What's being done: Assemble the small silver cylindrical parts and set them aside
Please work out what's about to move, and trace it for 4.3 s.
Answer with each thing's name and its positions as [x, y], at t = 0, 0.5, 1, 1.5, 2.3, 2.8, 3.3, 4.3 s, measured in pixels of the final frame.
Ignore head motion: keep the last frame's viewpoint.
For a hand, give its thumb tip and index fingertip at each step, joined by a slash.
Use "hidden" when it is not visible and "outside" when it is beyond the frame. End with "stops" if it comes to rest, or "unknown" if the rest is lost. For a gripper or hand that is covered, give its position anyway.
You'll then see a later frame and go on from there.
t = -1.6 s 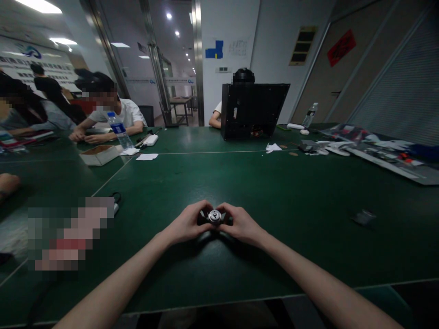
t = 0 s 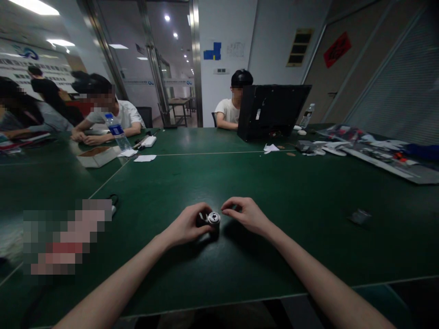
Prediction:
silver cylindrical motor: [214, 223] [214, 222] [214, 222] [214, 220] [268, 214] hidden hidden [402, 242]
tiny silver metal piece: [222, 212] [223, 226] hidden hidden [225, 226] [225, 226] [225, 226] [221, 229]
right hand: [223, 211]/[221, 213] [227, 228]/[223, 226] [225, 226]/[221, 217] [219, 227]/[214, 216] [269, 224]/[266, 208] unknown

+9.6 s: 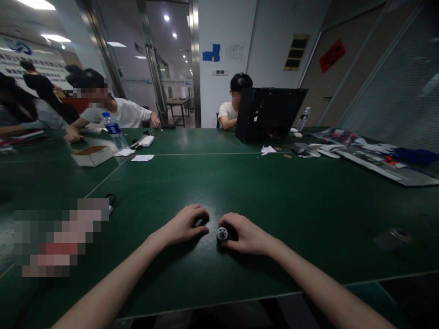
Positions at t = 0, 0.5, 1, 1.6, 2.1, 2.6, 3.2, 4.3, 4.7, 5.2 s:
grey cylindrical motor with black base: [224, 234] [223, 233] [221, 233] [219, 228] [219, 226] [221, 225] [222, 226] stops
small dark and silver metal part: [198, 221] [201, 224] [207, 230] [206, 225] [206, 223] hidden hidden hidden hidden [210, 219]
left hand: [209, 229]/[210, 221] [211, 233]/[212, 225] [217, 243]/[216, 232] [217, 231]/[216, 229] [216, 227]/[217, 226] [216, 222]/[220, 224] [219, 232]/[220, 227] [219, 234]/[225, 227] [218, 228]/[226, 222] [218, 227]/[220, 220]
right hand: [224, 245]/[220, 231] [223, 244]/[217, 232] [219, 249]/[220, 232] [220, 243]/[217, 229] [221, 240]/[215, 215] stops

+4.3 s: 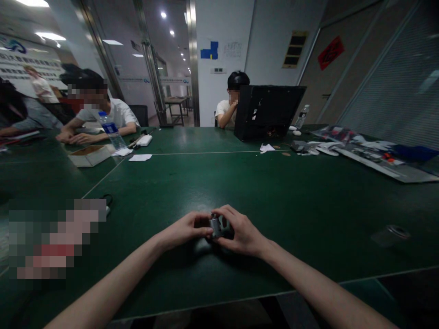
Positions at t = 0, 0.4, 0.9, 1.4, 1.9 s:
left hand: [216, 234]/[222, 227] [214, 229]/[223, 222] [215, 228]/[217, 220] [216, 230]/[217, 216] [214, 228]/[216, 212]

